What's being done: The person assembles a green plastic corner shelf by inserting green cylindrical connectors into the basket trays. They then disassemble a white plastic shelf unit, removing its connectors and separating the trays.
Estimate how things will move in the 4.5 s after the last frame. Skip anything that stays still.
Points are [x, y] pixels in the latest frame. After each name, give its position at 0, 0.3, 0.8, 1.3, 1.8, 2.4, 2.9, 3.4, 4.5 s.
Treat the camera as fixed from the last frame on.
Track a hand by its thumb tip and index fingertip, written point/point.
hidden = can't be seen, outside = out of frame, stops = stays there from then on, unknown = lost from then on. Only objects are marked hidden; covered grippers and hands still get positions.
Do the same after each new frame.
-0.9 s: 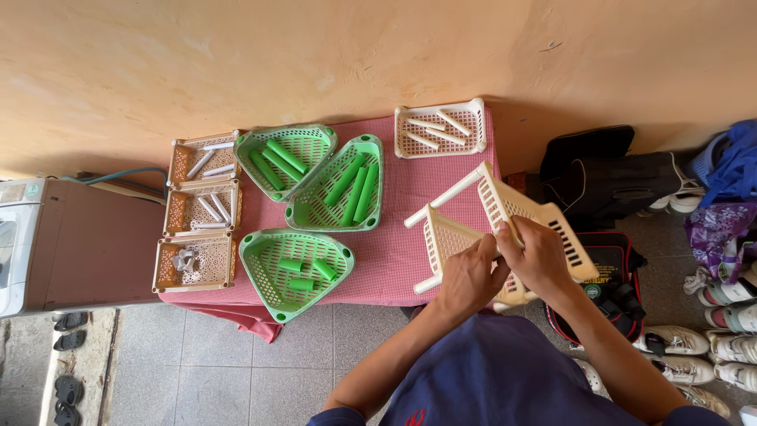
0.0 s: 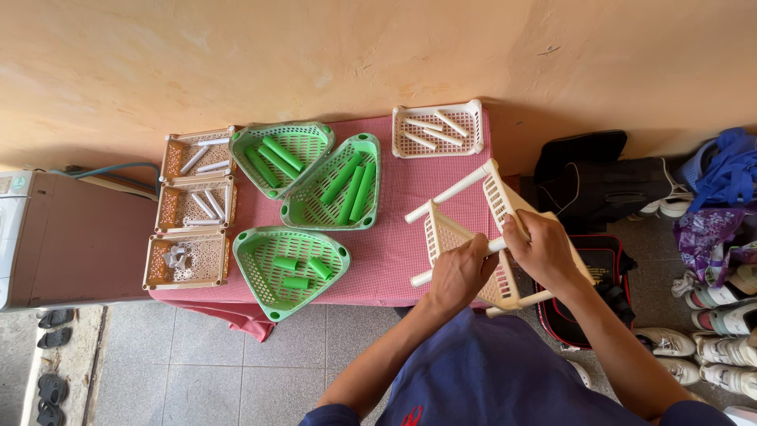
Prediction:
cream-white two-tier plastic shelf unit: [494, 240] [490, 241] [488, 216] [450, 240] [411, 221] [400, 234] [403, 236] [408, 237] [411, 231]
left hand: [496, 253]/[480, 255] [497, 261]/[490, 263] [496, 264]/[494, 246] [438, 220]/[430, 220] [430, 253]/[421, 244] [411, 273]/[397, 271] [408, 281]/[408, 282] [414, 272]/[401, 269] [413, 280]/[403, 274]
right hand: [506, 220]/[511, 232] [505, 226]/[509, 233] [516, 229]/[524, 237] [498, 255]/[494, 252] [437, 225]/[442, 248] [420, 249]/[436, 272] [416, 254]/[434, 275] [421, 248]/[441, 273] [418, 253]/[440, 274]

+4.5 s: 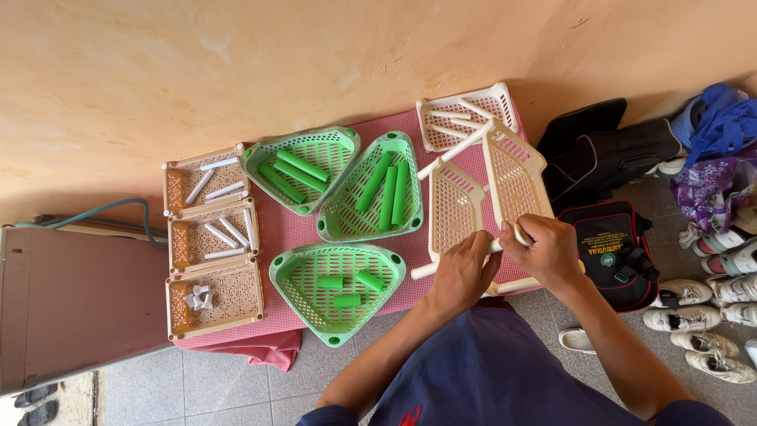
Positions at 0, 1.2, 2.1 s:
cream-white two-tier plastic shelf unit: [485, 207] [469, 200] [479, 230]
left hand: [500, 256]/[487, 252] [418, 185]/[421, 182] [482, 251]/[464, 245]
right hand: [501, 227]/[526, 243] [538, 227]/[539, 219] [473, 219]/[494, 235]

